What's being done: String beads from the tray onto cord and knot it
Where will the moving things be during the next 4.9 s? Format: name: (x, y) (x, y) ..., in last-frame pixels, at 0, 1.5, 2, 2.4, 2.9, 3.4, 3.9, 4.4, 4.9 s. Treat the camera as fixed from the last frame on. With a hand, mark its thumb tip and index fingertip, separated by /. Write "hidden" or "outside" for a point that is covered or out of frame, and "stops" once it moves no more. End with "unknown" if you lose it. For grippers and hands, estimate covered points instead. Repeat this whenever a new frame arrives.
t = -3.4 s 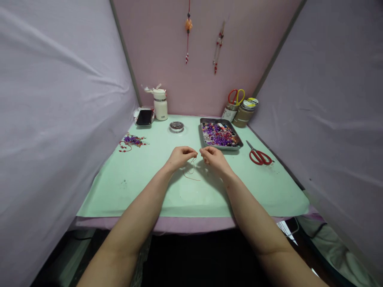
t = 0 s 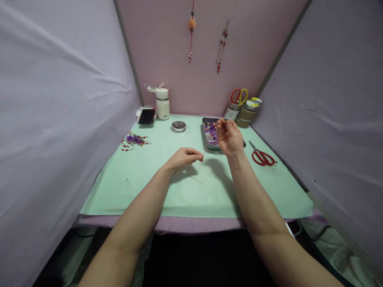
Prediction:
thin red cord: (202, 160) (193, 157) (194, 159) (195, 157) (195, 152) (195, 152) (195, 152) (194, 153) (198, 154)
left hand: (204, 157)/(204, 158) (194, 143)/(194, 143) (195, 145)/(195, 144) (193, 144)/(193, 143) (192, 142)/(191, 143) (195, 145)/(193, 145) (196, 146)/(195, 146) (194, 143)/(192, 143) (195, 145)/(194, 146)
right hand: (228, 119)/(228, 122) (203, 139)/(202, 137) (196, 143)/(198, 144) (195, 145)/(197, 148) (197, 144)/(198, 147) (197, 145)/(194, 143) (196, 147)/(193, 144) (198, 143)/(199, 145) (202, 141)/(204, 143)

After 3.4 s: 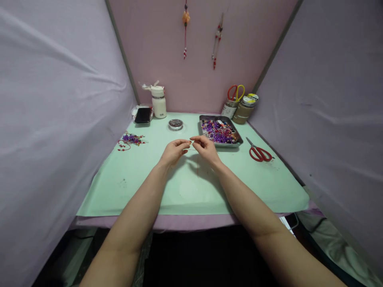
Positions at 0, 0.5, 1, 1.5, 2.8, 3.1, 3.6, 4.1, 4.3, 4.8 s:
thin red cord: (191, 150) (192, 150) (191, 151) (195, 152) (187, 132) (196, 136) (196, 140) (185, 151) (188, 150) (187, 153)
left hand: (192, 143)/(190, 143) (192, 144)/(192, 144) (190, 141)/(188, 142) (191, 144)/(190, 144) (171, 131)/(168, 133) (178, 141)/(177, 143) (176, 146)/(177, 148) (168, 149)/(167, 144) (184, 139)/(183, 134) (193, 143)/(191, 146)
right hand: (194, 143)/(191, 141) (192, 145)/(190, 142) (194, 141)/(196, 143) (198, 139)/(201, 141) (209, 132)/(206, 135) (224, 128)/(221, 131) (223, 131)/(220, 134) (209, 136)/(208, 140) (196, 142)/(197, 146) (192, 145)/(193, 149)

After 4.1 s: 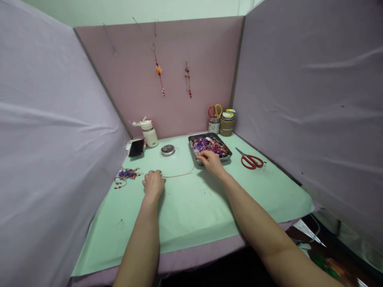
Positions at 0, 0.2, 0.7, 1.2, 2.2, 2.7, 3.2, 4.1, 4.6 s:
small red bead: hidden hidden hidden hidden hidden hidden hidden (199, 136) (187, 168)
left hand: (163, 177)/(162, 172) (175, 166)/(174, 161) (185, 167)/(184, 170) (185, 170)/(185, 172) (185, 170)/(186, 172) (183, 170)/(184, 172) (184, 171)/(185, 173) (182, 171)/(184, 173) (178, 167)/(179, 169)
right hand: (199, 157)/(199, 160) (188, 166)/(189, 169) (184, 169)/(186, 173) (186, 168)/(187, 172) (187, 168)/(189, 172) (204, 151)/(203, 152) (204, 138)/(202, 139) (201, 136)/(200, 137) (188, 166)/(189, 165)

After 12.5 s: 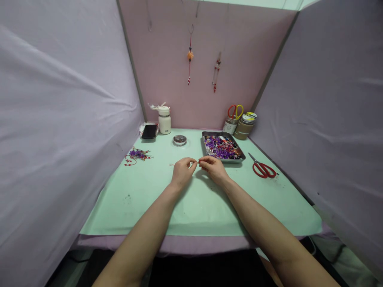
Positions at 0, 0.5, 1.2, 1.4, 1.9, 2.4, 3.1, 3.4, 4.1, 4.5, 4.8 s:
thin red cord: (193, 163) (193, 164) (193, 164) (194, 166) (195, 167) (198, 161) (207, 157) (208, 174) (204, 174) stops
small red bead: (199, 162) (199, 162) (199, 161) (197, 161) (198, 163) (196, 164) (191, 161) (194, 162) (198, 163) stops
right hand: (199, 162)/(200, 160) (199, 162)/(199, 161) (199, 163)/(201, 157) (198, 163)/(200, 158) (197, 164)/(198, 158) (204, 157)/(204, 159) (252, 145)/(249, 148) (237, 148)/(237, 145) (202, 160)/(203, 163) stops

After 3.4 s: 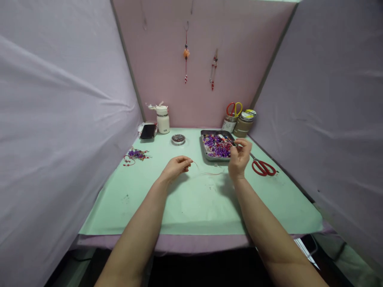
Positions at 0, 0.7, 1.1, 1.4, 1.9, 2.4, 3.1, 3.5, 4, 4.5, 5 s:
thin red cord: (206, 173) (201, 173) (200, 172) (200, 172) (199, 171) (199, 170) (197, 169) stops
right hand: (234, 146)/(234, 144) (199, 160)/(200, 162) (198, 161)/(200, 164) (199, 162)/(200, 165) (198, 163)/(200, 166) (198, 160)/(199, 164) (196, 163)/(197, 165) stops

